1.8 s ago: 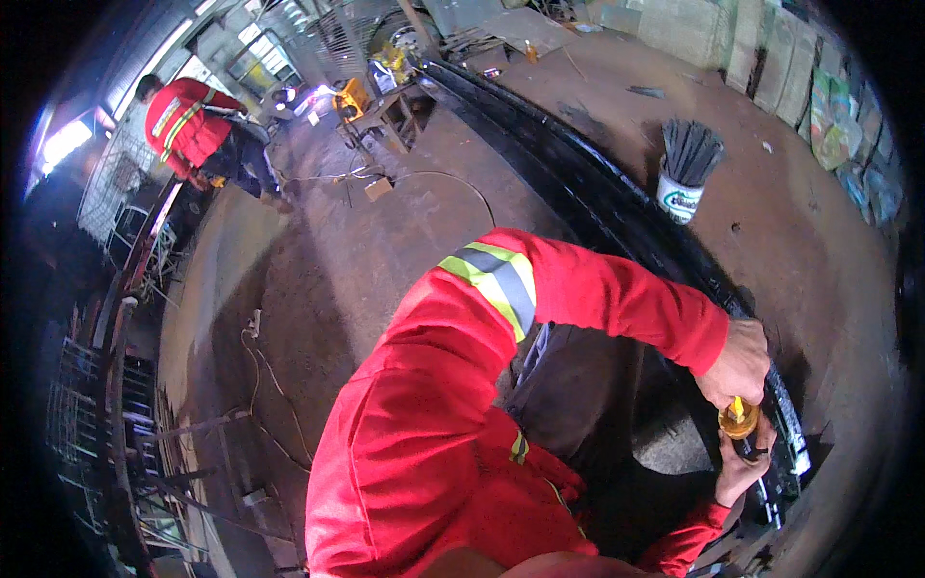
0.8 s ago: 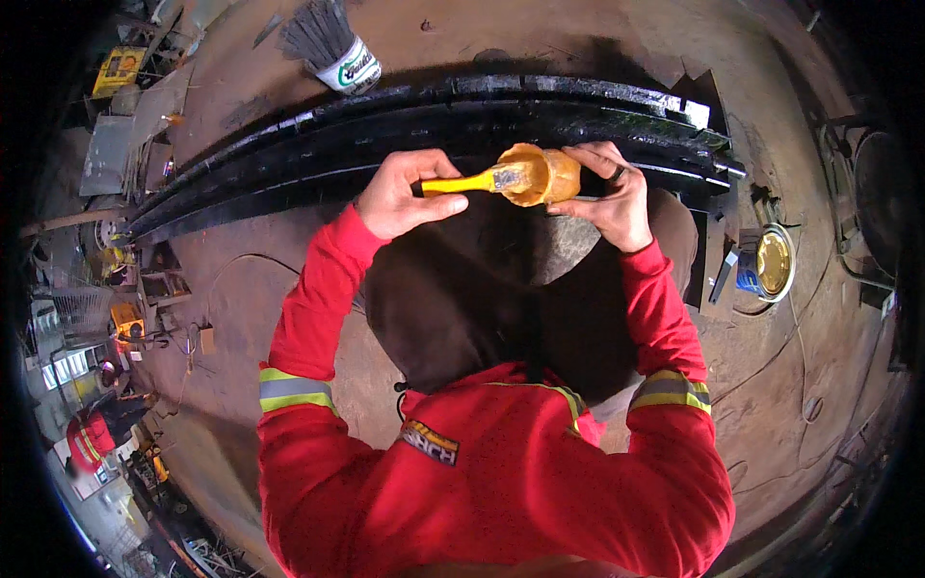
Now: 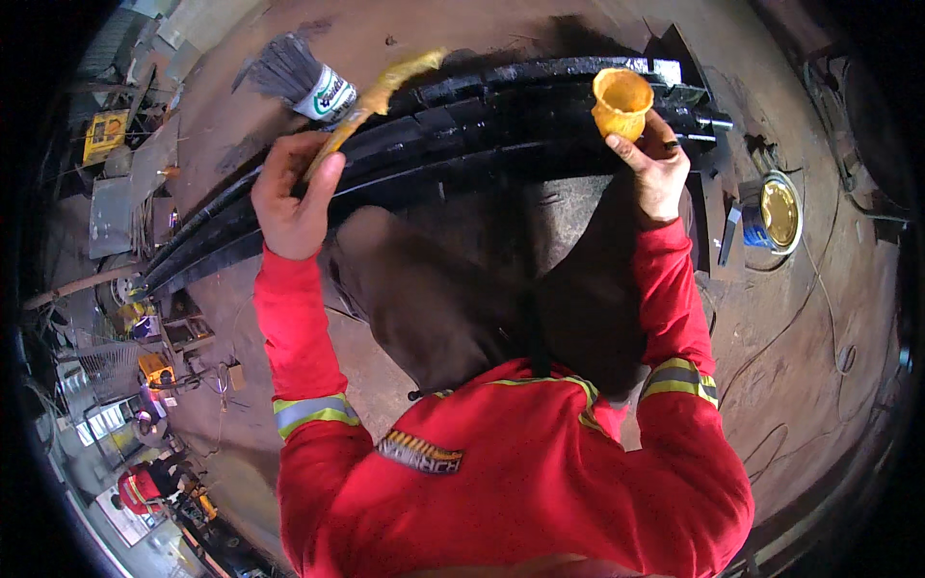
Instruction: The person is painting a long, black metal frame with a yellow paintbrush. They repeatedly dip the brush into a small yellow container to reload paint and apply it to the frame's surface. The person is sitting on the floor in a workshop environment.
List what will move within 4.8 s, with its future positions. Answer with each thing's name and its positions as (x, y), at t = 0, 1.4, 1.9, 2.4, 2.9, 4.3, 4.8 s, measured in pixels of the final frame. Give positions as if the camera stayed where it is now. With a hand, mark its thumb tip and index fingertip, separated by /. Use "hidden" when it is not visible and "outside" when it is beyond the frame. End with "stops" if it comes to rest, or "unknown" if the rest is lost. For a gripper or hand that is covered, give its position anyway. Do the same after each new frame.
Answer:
yellow paintbrush: (367, 108) (416, 123) (420, 127) (429, 129) (450, 133) (465, 121) (468, 119)
small yellow container: (622, 105) (650, 114) (648, 116) (647, 115) (644, 116) (650, 116) (653, 117)
left hand: (340, 161)/(331, 144) (400, 134)/(385, 137) (397, 141)/(385, 149) (414, 147)/(400, 146) (436, 148)/(421, 146) (450, 143)/(434, 145) (443, 136)/(431, 139)
right hand: (607, 139)/(631, 106) (632, 145)/(661, 117) (632, 146)/(658, 119) (630, 145)/(657, 118) (630, 145)/(657, 116) (634, 145)/(662, 117) (638, 144)/(663, 118)

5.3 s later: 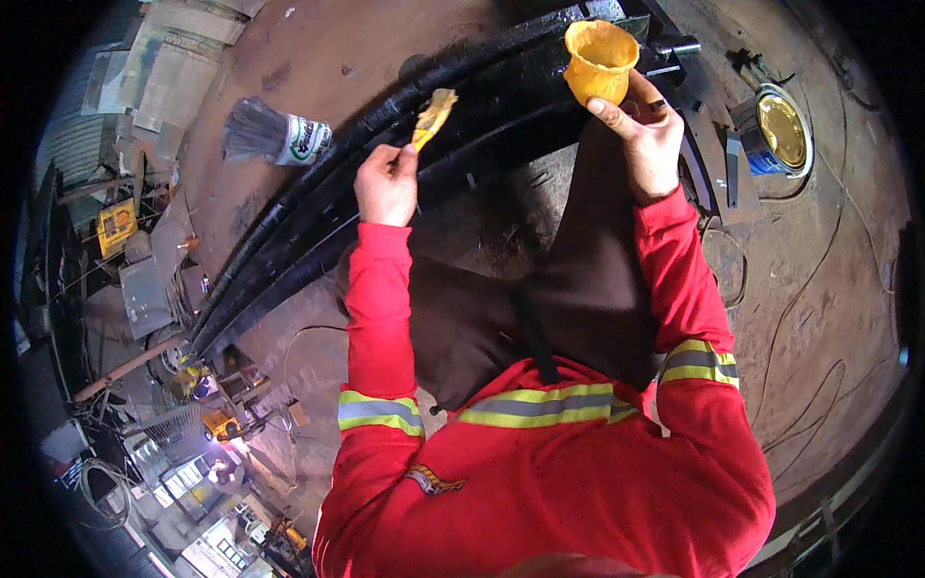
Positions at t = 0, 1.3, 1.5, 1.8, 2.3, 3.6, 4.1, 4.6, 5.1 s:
yellow paintbrush: (428, 124) (408, 144) (401, 130) (415, 164) (387, 157) (451, 89) (388, 102) (376, 71) (363, 113)
small yellow container: (598, 64) (608, 64) (614, 65) (613, 64) (616, 64) (643, 135) (635, 143) (656, 126) (660, 119)
left hand: (410, 148)/(406, 160) (398, 160)/(386, 162) (392, 151)/(379, 156) (405, 182)/(392, 184) (383, 179)/(370, 184) (439, 126)/(421, 124) (364, 142)/(350, 120) (344, 100)/(348, 87) (334, 145)/(335, 133)
right hand: (592, 103)/(617, 65) (601, 101)/(626, 66) (603, 100)/(628, 64) (604, 104)/(625, 68) (604, 101)/(627, 66) (635, 166)/(665, 111) (624, 175)/(647, 108) (626, 154)/(658, 114) (631, 152)/(661, 117)

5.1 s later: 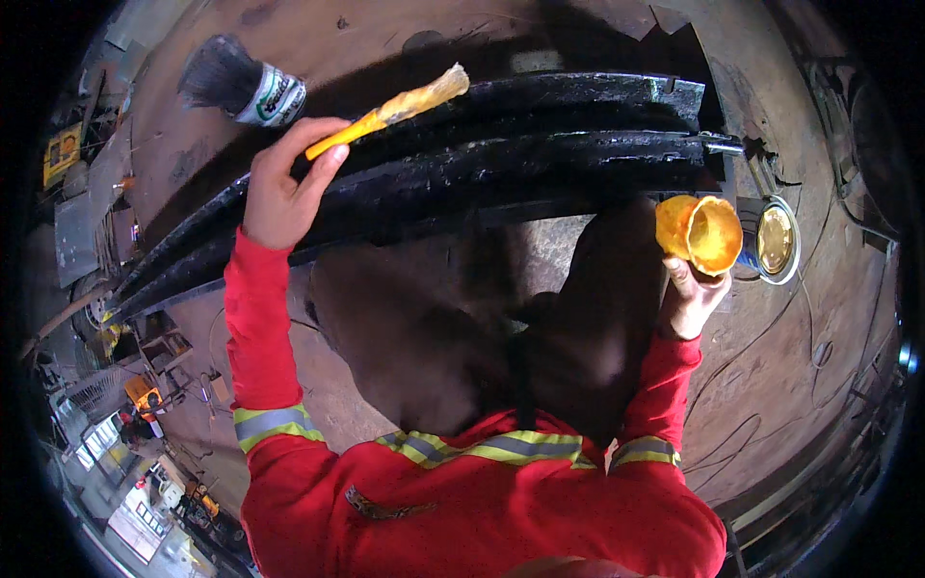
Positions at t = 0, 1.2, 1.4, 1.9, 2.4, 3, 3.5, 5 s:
yellow paintbrush: (387, 114) (478, 143) (448, 124) (475, 139) (451, 136) outside hidden outside
small yellow container: (699, 234) (744, 107) (685, 79) (668, 70) (686, 80) (637, 44) outside outside
left hand: (340, 148)/(343, 129) (443, 150)/(451, 146) (425, 125)/(431, 119) (442, 141)/(447, 139) (423, 135)/(424, 129) outside unknown
right hand: (666, 259)/(697, 225) (722, 141)/(743, 113) (672, 99)/(696, 80) (658, 89)/(674, 65) (684, 102)/(691, 79) (656, 52)/(647, 41) outside (642, 2)/outside

